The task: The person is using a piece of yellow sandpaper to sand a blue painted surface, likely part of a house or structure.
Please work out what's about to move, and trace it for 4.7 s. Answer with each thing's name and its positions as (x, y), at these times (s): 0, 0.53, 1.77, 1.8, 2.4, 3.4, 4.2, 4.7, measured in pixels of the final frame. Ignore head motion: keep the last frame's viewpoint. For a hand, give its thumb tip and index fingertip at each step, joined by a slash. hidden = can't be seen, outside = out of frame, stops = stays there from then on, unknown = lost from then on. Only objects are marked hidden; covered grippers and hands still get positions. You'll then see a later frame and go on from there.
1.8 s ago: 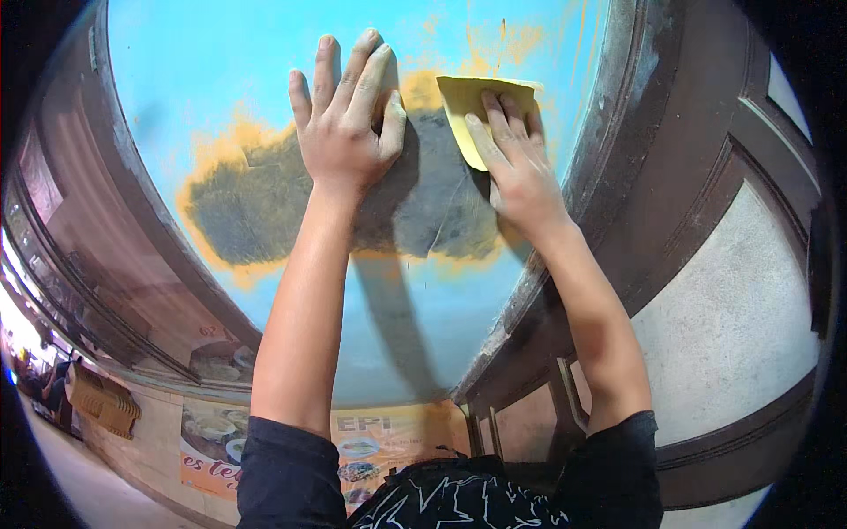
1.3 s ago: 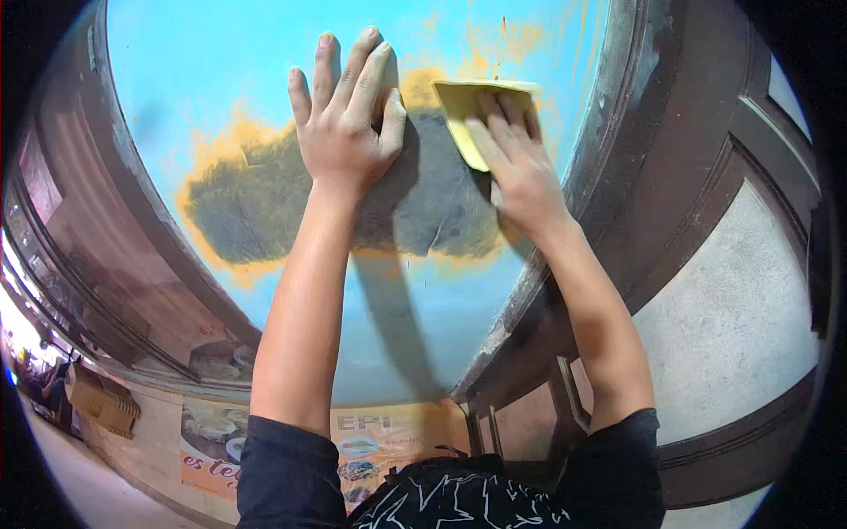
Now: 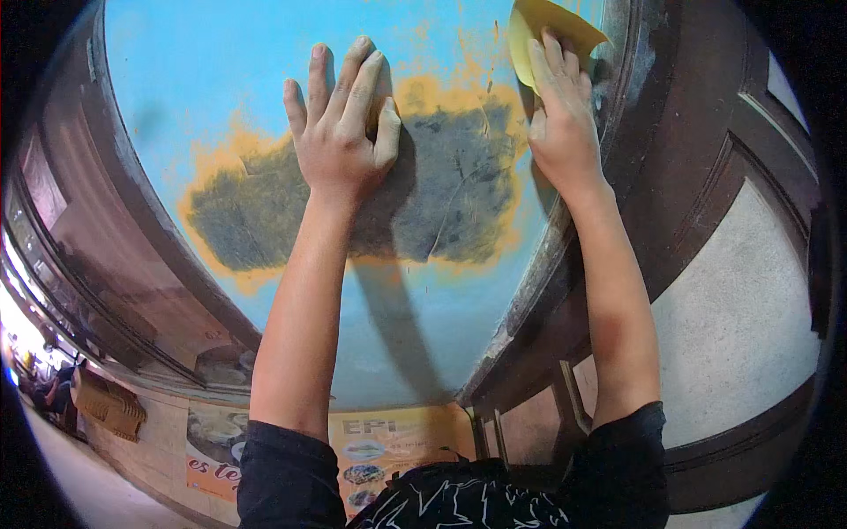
yellow sandpaper sheet: (551, 45) (534, 42) (468, 89) (466, 83) (503, 41) (455, 19) (450, 36) (472, 37)
right hand: (535, 102)/(524, 50) (536, 95)/(514, 39) (481, 126)/(458, 83) (482, 119)/(461, 75) (501, 95)/(485, 45) (449, 74)/(433, 29) (459, 92)/(437, 44) (514, 116)/(487, 83)

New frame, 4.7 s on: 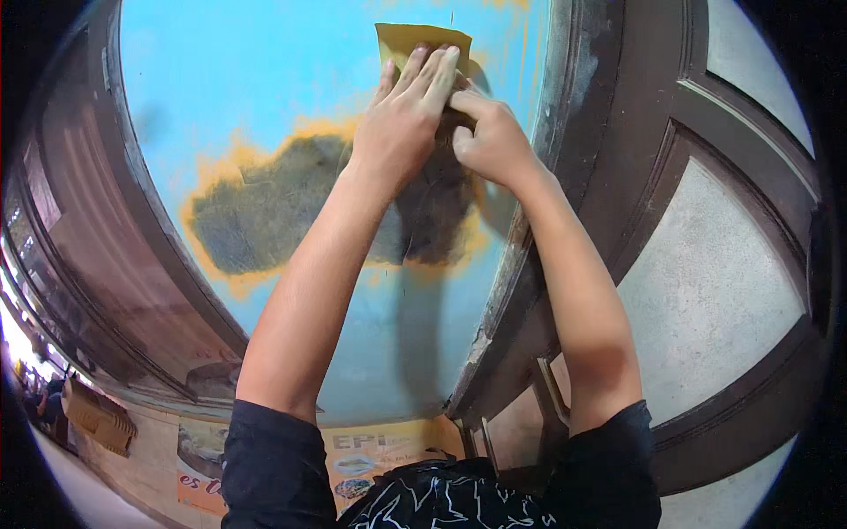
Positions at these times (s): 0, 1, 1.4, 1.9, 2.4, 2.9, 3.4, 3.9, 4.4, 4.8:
yellow sandpaper sheet: (423, 63) (323, 72) (335, 108) (320, 117) (341, 119) (337, 120) (332, 108) (332, 112) (340, 116) (309, 88)
left hand: (434, 103)/(449, 50) (321, 108)/(344, 72) (325, 137)/(352, 104) (311, 144)/(338, 110) (331, 148)/(359, 114) (326, 152)/(357, 118) (323, 139)/(354, 104) (323, 143)/(352, 106) (329, 150)/(364, 114) (308, 127)/(334, 90)
right hand: (461, 126)/(439, 100) (432, 82)/(444, 36) (431, 80)/(443, 35) (427, 78)/(439, 31) (426, 78)/(437, 31) (423, 79)/(435, 31) (422, 80)/(428, 32) (420, 80)/(429, 32) (419, 79)/(428, 31) (415, 80)/(423, 34)

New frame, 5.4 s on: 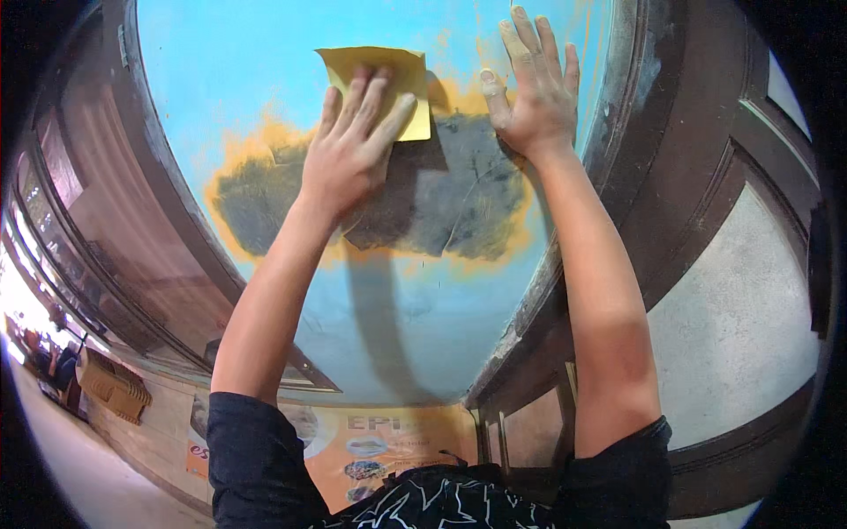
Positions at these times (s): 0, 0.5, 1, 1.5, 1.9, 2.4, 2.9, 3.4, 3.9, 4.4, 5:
yellow sandpaper sheet: (379, 93) (398, 95) (412, 98) (413, 83) (380, 33) (344, 29) (365, 42) (344, 43) (330, 41) (315, 43) (279, 47)
left hand: (376, 124)/(404, 89) (394, 129)/(427, 96) (403, 126)/(432, 95) (407, 116)/(439, 84) (398, 81)/(421, 44) (381, 73)/(392, 35) (391, 87)/(412, 51) (362, 85)/(379, 45) (345, 83)/(365, 46) (332, 88)/(352, 48) (302, 89)/(315, 52)
right hand: (487, 71)/(499, 22) (488, 72)/(500, 23) (491, 72)/(505, 27) (510, 77)/(523, 35) (490, 72)/(503, 29) (494, 79)/(504, 30) (485, 79)/(498, 34) (483, 79)/(497, 30) (476, 69)/(488, 30) (480, 71)/(492, 31) (484, 71)/(496, 33)

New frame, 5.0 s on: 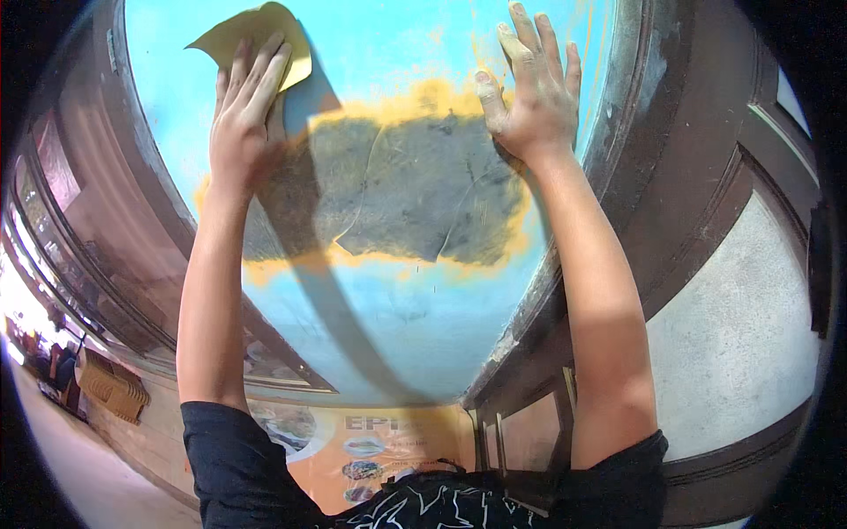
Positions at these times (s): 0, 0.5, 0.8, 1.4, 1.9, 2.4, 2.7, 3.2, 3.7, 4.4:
yellow sandpaper sheet: (255, 52) (248, 64) (281, 110) (255, 65) (262, 54) (273, 50) (373, 121) (326, 81) (286, 112) (262, 44)
left hand: (282, 96)/(294, 56) (270, 105)/(279, 65) (282, 141)/(302, 106) (279, 110)/(290, 70) (289, 96)/(300, 56) (291, 94)/(305, 52) (355, 158)/(387, 122) (318, 117)/(342, 81) (284, 139)/(300, 103) (271, 85)/(288, 44)
right hand: (481, 72)/(495, 31) (472, 69)/(486, 27) (472, 67)/(485, 25) (471, 64)/(484, 22) (476, 66)/(490, 26) (450, 62)/(461, 12) (483, 66)/(500, 11) (458, 58)/(477, 1) (418, 55)/outside (416, 51)/outside

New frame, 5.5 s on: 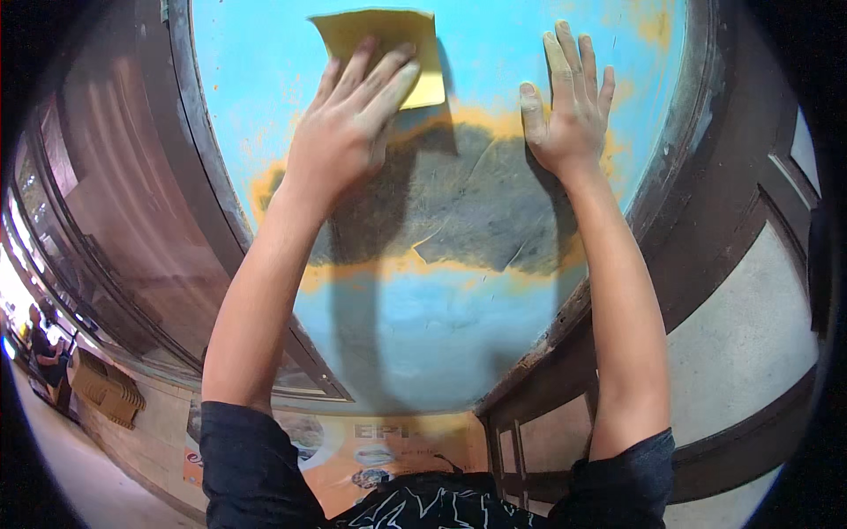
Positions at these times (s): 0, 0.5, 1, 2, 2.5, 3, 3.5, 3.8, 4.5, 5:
yellow sandpaper sheet: (384, 58) (465, 110) (459, 145) (438, 121) (452, 128) (453, 133) (468, 134) (459, 109) (465, 127) (463, 128)
left hand: (382, 111)/(414, 67) (458, 143)/(482, 117) (449, 167)/(473, 144) (434, 147)/(454, 126) (446, 146)/(463, 126) (450, 150)/(466, 131) (458, 150)/(476, 134) (456, 134)/(474, 117) (452, 146)/(475, 128) (452, 142)/(470, 125)

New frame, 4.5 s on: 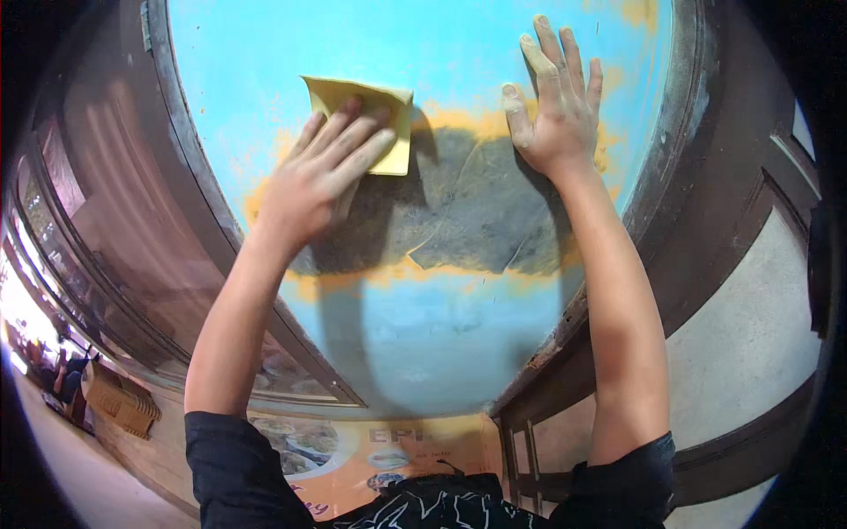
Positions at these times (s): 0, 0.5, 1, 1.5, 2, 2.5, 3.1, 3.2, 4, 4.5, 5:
yellow sandpaper sheet: (361, 124) (360, 126) (396, 109) (358, 102) (357, 79) (311, 65) (373, 119) (376, 125) (350, 105) (309, 195) (198, 283)
left hand: (343, 163)/(379, 122) (343, 156)/(370, 118) (385, 145)/(413, 113) (363, 142)/(388, 107) (361, 130)/(387, 90) (332, 117)/(342, 71) (371, 168)/(393, 126) (368, 173)/(395, 135) (357, 176)/(385, 115) (337, 285)/(357, 216) (249, 341)/(221, 294)
right hand: (505, 83)/(517, 36) (508, 79)/(518, 34) (534, 85)/(544, 44) (525, 100)/(537, 55) (512, 95)/(524, 55) (491, 100)/(500, 47) (480, 107)/(491, 54) (477, 111)/(488, 56) (483, 133)/(505, 64) (519, 211)/(577, 93) (555, 288)/(653, 141)

